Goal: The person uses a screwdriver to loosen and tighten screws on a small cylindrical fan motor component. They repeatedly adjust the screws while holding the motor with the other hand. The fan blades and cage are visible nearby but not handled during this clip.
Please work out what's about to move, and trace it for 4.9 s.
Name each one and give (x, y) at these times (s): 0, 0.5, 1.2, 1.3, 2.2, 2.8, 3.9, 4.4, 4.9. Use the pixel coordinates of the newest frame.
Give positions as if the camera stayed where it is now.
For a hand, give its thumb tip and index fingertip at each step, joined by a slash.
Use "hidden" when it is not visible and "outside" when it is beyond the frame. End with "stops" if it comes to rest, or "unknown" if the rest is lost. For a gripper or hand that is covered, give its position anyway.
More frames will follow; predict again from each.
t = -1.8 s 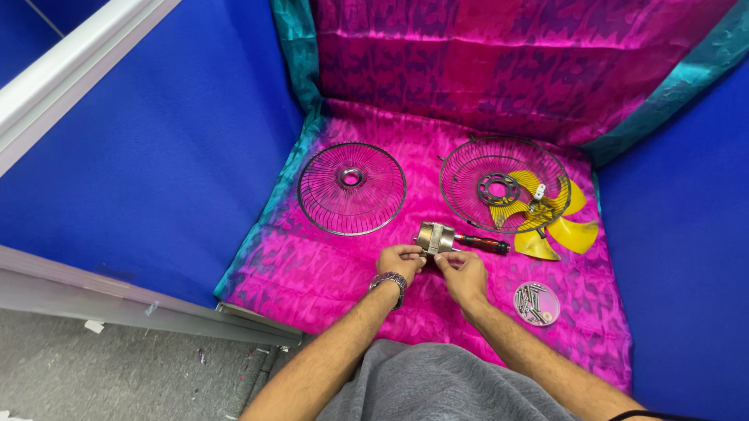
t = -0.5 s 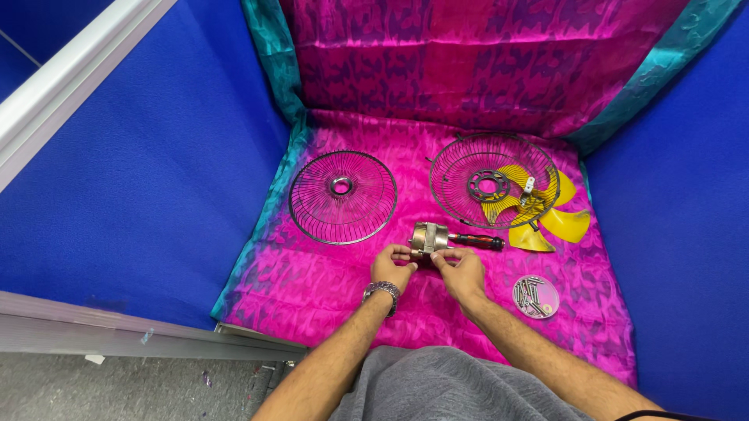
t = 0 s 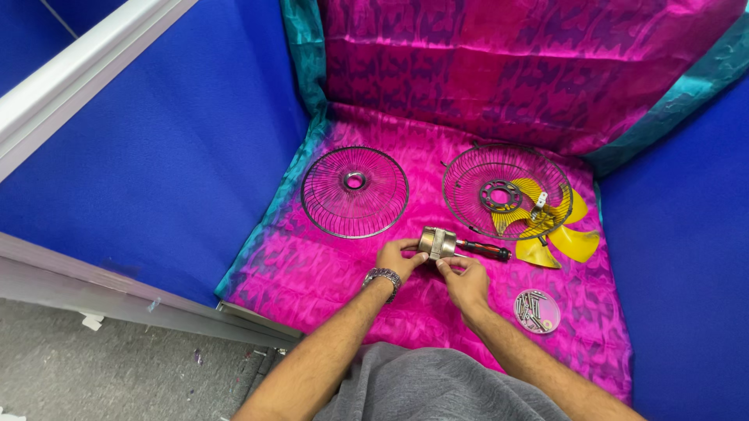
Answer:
left hand: (425, 257)/(421, 240) (428, 257)/(424, 241) (429, 257)/(421, 241) (429, 256)/(420, 236) (426, 253)/(428, 247) (428, 254)/(429, 243) (429, 260)/(429, 246) (427, 261)/(428, 253) (429, 261)/(429, 253)

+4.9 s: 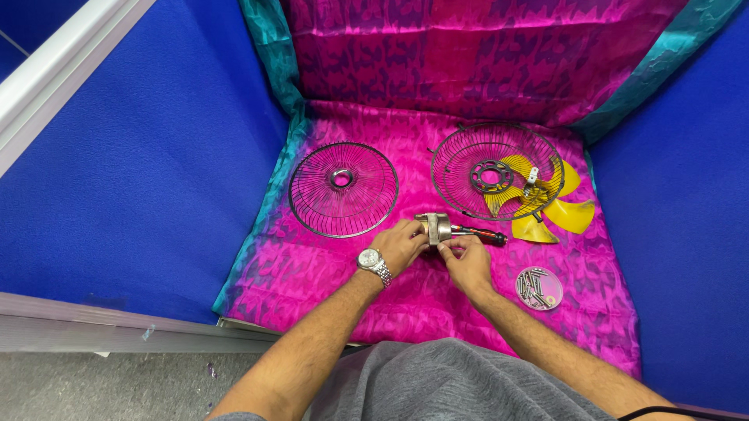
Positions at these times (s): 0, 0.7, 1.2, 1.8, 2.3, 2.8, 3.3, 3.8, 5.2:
right hand: (441, 246)/(445, 245) (441, 248)/(444, 247) (441, 250)/(444, 247) (441, 255)/(445, 253) stops

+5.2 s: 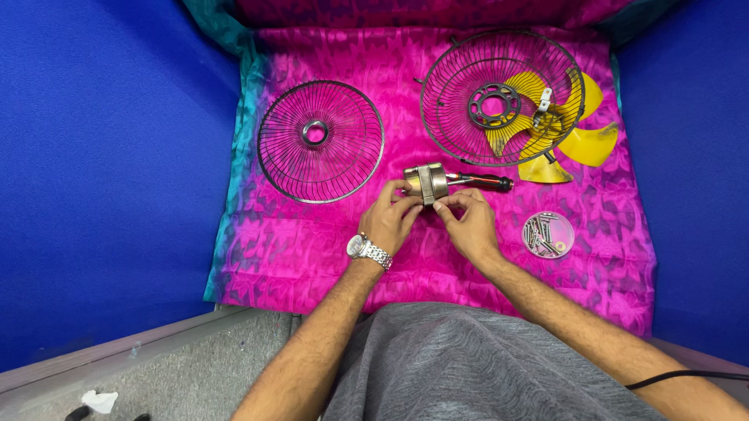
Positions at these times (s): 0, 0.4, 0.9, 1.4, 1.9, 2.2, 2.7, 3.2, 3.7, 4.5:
red and black handled screwdriver: (462, 179) (462, 179) (473, 182) (508, 175) (515, 189) (496, 182) (494, 184) (494, 181) (492, 186) (490, 195)
left hand: (419, 211)/(417, 204) (416, 199)/(413, 191) (419, 203)/(419, 176) (419, 197)/(416, 171) stops
right hand: (437, 206)/(441, 203) (439, 201)/(439, 193) (491, 202)/(499, 178) (550, 178)/(548, 170) (570, 179)/(560, 175) (544, 169)/(536, 164) (538, 171)/(528, 168) (537, 158)/(531, 172) (535, 180)/(529, 176) (536, 185)/(530, 197)

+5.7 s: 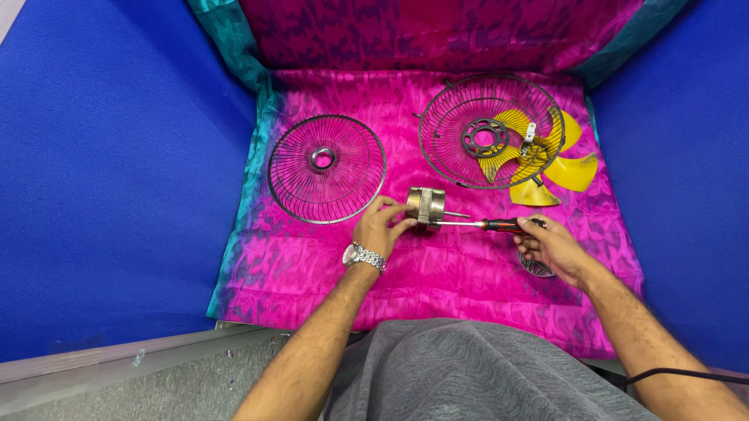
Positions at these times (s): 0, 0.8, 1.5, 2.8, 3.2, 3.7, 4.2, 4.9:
right hand: (524, 222)/(523, 228) (520, 229)/(519, 227) (520, 232)/(523, 238) (528, 217)/(522, 236) (523, 231)/(520, 233) (518, 245)/(517, 224) (519, 246)/(518, 224) (523, 231)/(517, 219)

